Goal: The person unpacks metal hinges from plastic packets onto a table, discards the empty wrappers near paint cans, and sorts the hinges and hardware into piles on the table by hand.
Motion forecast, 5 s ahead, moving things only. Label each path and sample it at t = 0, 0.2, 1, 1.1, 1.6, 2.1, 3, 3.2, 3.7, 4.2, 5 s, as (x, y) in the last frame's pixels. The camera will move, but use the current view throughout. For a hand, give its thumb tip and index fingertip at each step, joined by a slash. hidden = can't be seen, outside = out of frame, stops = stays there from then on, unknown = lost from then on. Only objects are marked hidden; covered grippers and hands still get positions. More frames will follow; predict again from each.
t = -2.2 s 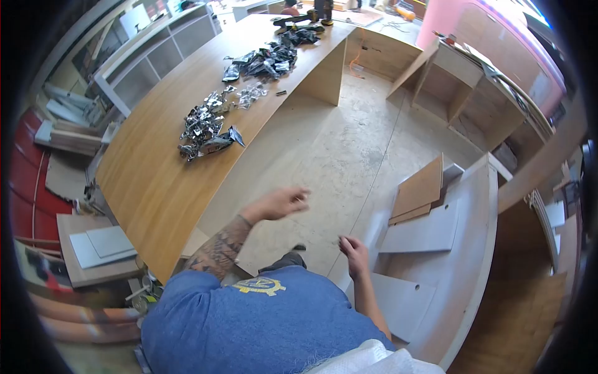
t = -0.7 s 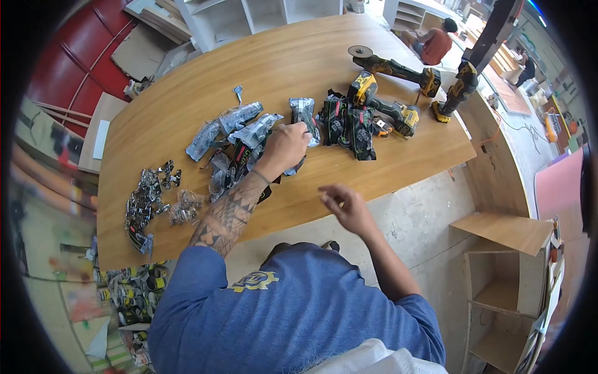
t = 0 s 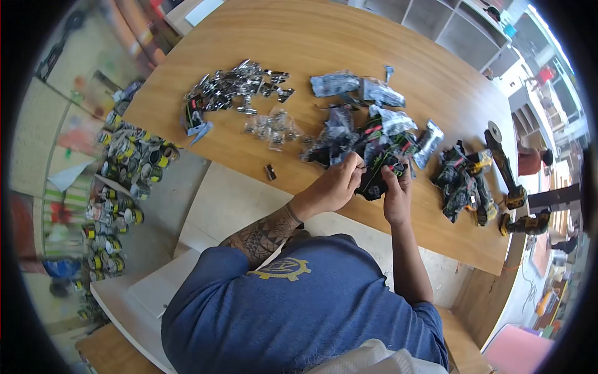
black plastic hinge packet: (376, 178) (348, 176) (372, 192) (384, 186) (411, 182) (418, 213) (398, 197) (391, 196) (399, 190) (399, 187) (377, 177)
left hand: (361, 173)/(361, 167) (338, 161)/(338, 159) (371, 177)/(364, 173) (378, 180)/(372, 177) (412, 184)/(404, 178) (413, 140)/(408, 137) (411, 182)/(399, 180) (401, 182)/(388, 181) (407, 170)/(397, 170) (403, 180)/(394, 177) (323, 148)/(317, 144)
right hand: (389, 164)/(389, 158) (358, 156)/(355, 157) (379, 175)/(382, 174) (384, 180)/(387, 178) (413, 187)/(416, 188) (440, 207)/(440, 211) (427, 174)/(417, 176) (423, 171)/(409, 173) (434, 167)/(417, 171) (432, 170)/(421, 179) (398, 152)/(393, 164)

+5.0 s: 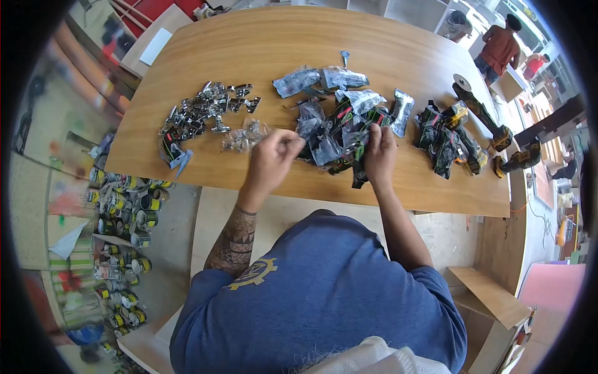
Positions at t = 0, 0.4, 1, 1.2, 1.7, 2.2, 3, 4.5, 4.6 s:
black plastic hinge packet: (361, 155) (347, 156) (363, 146) (349, 132) (377, 121) (368, 119) (353, 119) stops
black plastic hinge packet: (172, 152) (172, 152) (172, 152) (172, 152) (172, 152) (172, 152) (160, 142) (440, 179) (438, 178)
metal cabinet hinge: hidden hidden (342, 135) (326, 119) (218, 104) (195, 112) hidden hidden hidden
left hand: (301, 141)/(294, 140) (341, 154)/(325, 159) (336, 142)/(335, 150) (317, 122)/(322, 131) (208, 98)/(220, 103) (185, 109)/(195, 110) (164, 150)/(158, 151) (439, 170)/(437, 165) (439, 166)/(436, 161)
right hand: (373, 126)/(372, 139) (364, 124)/(365, 135) (386, 128)/(383, 135) (363, 140)/(358, 145) (389, 135)/(384, 142) (380, 130)/(380, 138) (417, 137)/(430, 134) (440, 174)/(447, 165) (437, 169)/(438, 166)

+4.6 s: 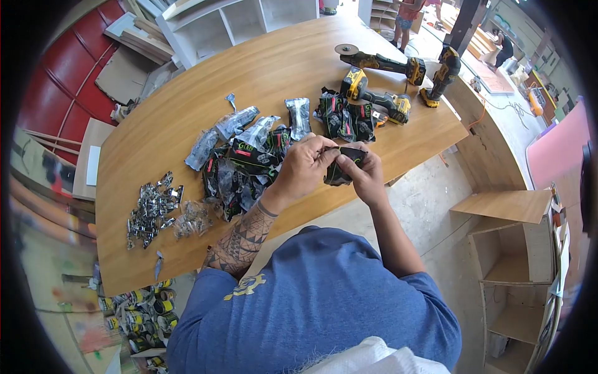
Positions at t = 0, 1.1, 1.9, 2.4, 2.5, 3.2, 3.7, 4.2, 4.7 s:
black plastic hinge packet: (343, 165) (336, 161) (332, 165) (332, 170) (330, 170) (312, 165) (289, 168) (298, 166) (299, 160)
left hand: (337, 153)/(333, 150) (324, 163)/(320, 165) (280, 130)/(276, 137) (312, 155)/(311, 161) (316, 157)/(310, 163) (308, 160)/(307, 154) (280, 155)/(280, 156) (291, 158)/(288, 160) (301, 167)/(298, 170)
right hand: (340, 156)/(342, 150) (338, 156)/(340, 156) (334, 165)/(339, 160) (327, 154)/(326, 159) (327, 151)/(324, 156) (314, 139)/(314, 146) (300, 139)/(284, 140) (298, 138)/(292, 150) (303, 136)/(305, 152)

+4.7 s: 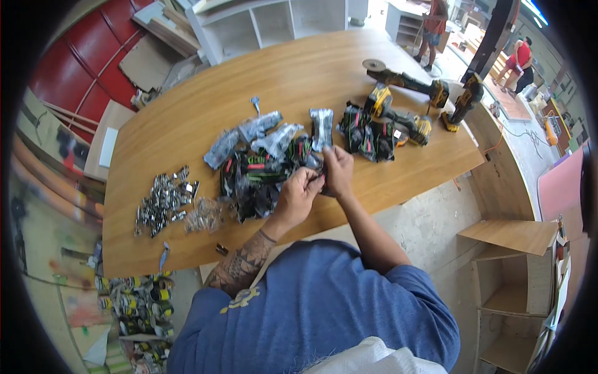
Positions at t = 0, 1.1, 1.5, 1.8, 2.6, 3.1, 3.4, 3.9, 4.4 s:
black plastic hinge packet: (320, 172) (314, 182) (333, 174) (331, 175) (283, 212) (301, 198) (303, 190) (302, 187) (283, 185)
metal cabinet hinge: hidden hidden (281, 167) (271, 172) (258, 191) (271, 182) (280, 175) (279, 166) (236, 176)
left hand: (321, 179)/(317, 182) (301, 169)/(303, 175) (260, 159)/(269, 154) (246, 168)/(251, 164) (244, 180)/(252, 169) (264, 195)/(263, 172) (276, 192)/(266, 176) (274, 174)/(259, 164) (222, 188)/(225, 183)
right hand: (325, 148)/(326, 164) (328, 172)/(319, 177) (345, 159)/(334, 164) (347, 156)/(330, 161) (282, 210)/(275, 194) (296, 184)/(297, 174) (290, 179)/(298, 168) (293, 172)/(301, 165) (276, 159)/(275, 159)

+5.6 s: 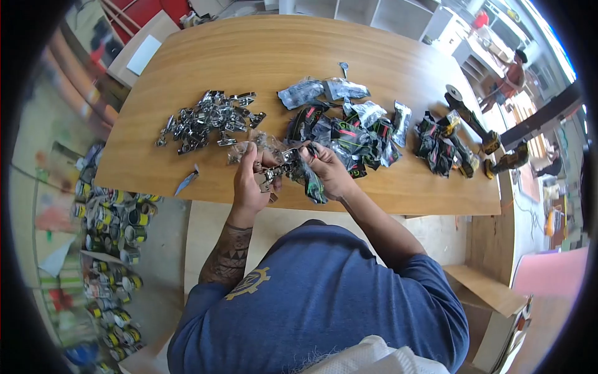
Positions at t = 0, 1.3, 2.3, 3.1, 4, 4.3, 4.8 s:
black plastic hinge packet: (311, 178) (334, 176) (391, 123) (391, 123) hidden hidden hidden
black plastic hinge packet: hidden hidden (436, 130) (438, 138) (420, 185) (419, 177) (410, 171)
metal cabinet hinge: (277, 170) (314, 153) (191, 137) hidden hidden hidden hidden
left hand: (249, 142)/(274, 164) (290, 150)/(298, 134) (193, 132)/(188, 136) (293, 120)/(281, 104) (426, 162)/(422, 158) (418, 158)/(414, 147) (406, 156)/(404, 152)
right hand: (301, 152)/(296, 154) (336, 167)/(327, 145) (415, 119)/(429, 120) (450, 133)/(450, 134) (421, 170)/(417, 172) (422, 162)/(418, 161) (413, 156)/(411, 156)

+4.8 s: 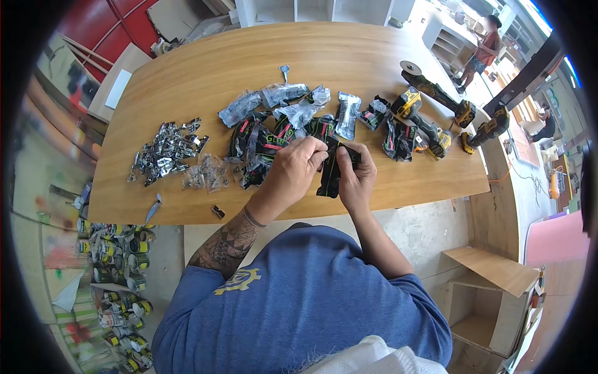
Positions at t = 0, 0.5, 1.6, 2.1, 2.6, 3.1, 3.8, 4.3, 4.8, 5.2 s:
black plastic hinge packet: (335, 168) (347, 165) (376, 164) (383, 175) (383, 176) (381, 169) (355, 168) (347, 168) (346, 167) (341, 156)
left hand: (323, 153)/(321, 148) (336, 155)/(329, 154) (368, 151)/(363, 147) (368, 136)/(369, 139) (388, 173)/(381, 171) (367, 156)/(366, 154) (352, 156)/(351, 152) (353, 153)/(348, 147) (341, 152)/(340, 147) (330, 139)/(325, 141)
right hand: (340, 150)/(338, 150) (345, 154)/(348, 150) (377, 164)/(381, 161) (401, 155)/(397, 154) (401, 149)/(397, 149) (402, 142)/(398, 145) (373, 143)/(368, 145) (365, 147)/(360, 150) (368, 141)/(363, 141) (364, 134)/(355, 136)

